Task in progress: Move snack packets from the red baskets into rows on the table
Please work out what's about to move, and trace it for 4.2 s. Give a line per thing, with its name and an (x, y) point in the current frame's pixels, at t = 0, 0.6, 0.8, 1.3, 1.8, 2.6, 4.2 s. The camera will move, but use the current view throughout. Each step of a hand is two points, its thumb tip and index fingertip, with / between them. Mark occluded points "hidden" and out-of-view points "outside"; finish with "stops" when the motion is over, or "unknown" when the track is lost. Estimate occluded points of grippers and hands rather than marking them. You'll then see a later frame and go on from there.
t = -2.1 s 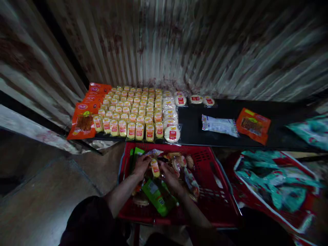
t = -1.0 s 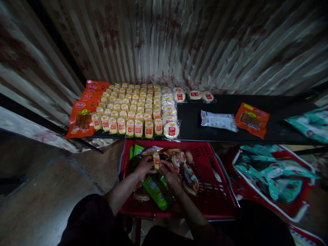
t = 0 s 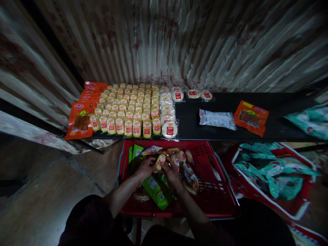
small yellow cake packet: (160, 162) (165, 163) (169, 167) (176, 164) (177, 164) (166, 166) (198, 156)
left hand: (158, 167)/(158, 160) (164, 174)/(162, 166) (169, 177)/(166, 172) (174, 177)/(172, 168) (176, 178)/(174, 169) (169, 174)/(167, 169) (194, 168)/(194, 161)
right hand: (163, 162)/(166, 157) (168, 164)/(169, 159) (170, 169)/(171, 162) (179, 172)/(178, 158) (181, 174)/(180, 160) (175, 178)/(170, 170) (203, 163)/(197, 154)

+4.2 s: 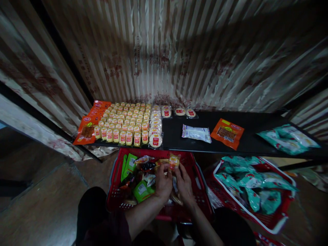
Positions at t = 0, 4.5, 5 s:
small yellow cake packet: (174, 162) (169, 116) (175, 128)
left hand: (171, 171)/(171, 166) (173, 121)/(173, 118) (180, 133)/(179, 127)
right hand: (176, 167)/(175, 161) (172, 123)/(172, 123) unknown

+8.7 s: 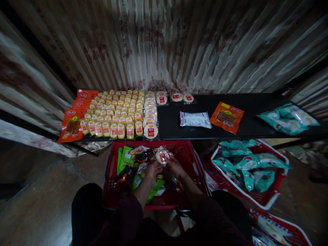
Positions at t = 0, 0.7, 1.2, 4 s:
round white cake packet with red label: (162, 156) (162, 159) (168, 158) (178, 155)
left hand: (158, 160)/(161, 159) (158, 159)/(157, 157) (163, 158)/(162, 155) (173, 160)/(173, 153)
right hand: (164, 157)/(165, 156) (166, 162)/(164, 161) (172, 163)/(172, 159) (181, 162)/(177, 158)

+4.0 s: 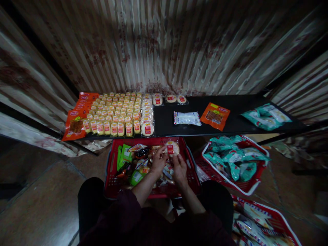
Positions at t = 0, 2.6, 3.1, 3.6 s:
round white cake packet with red label: (172, 149) (161, 107) stops
right hand: (173, 155)/(171, 152) (164, 106)/(165, 105) (162, 106)/(163, 105) (163, 109)/(163, 106)

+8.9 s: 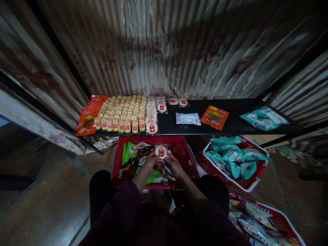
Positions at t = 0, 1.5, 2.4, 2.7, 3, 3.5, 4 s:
left hand: (161, 155)/(160, 153) (166, 154)/(165, 153) (159, 157)/(158, 154) (159, 156)/(158, 153) (159, 157)/(159, 153) (162, 156)/(164, 154) (165, 161)/(162, 156)

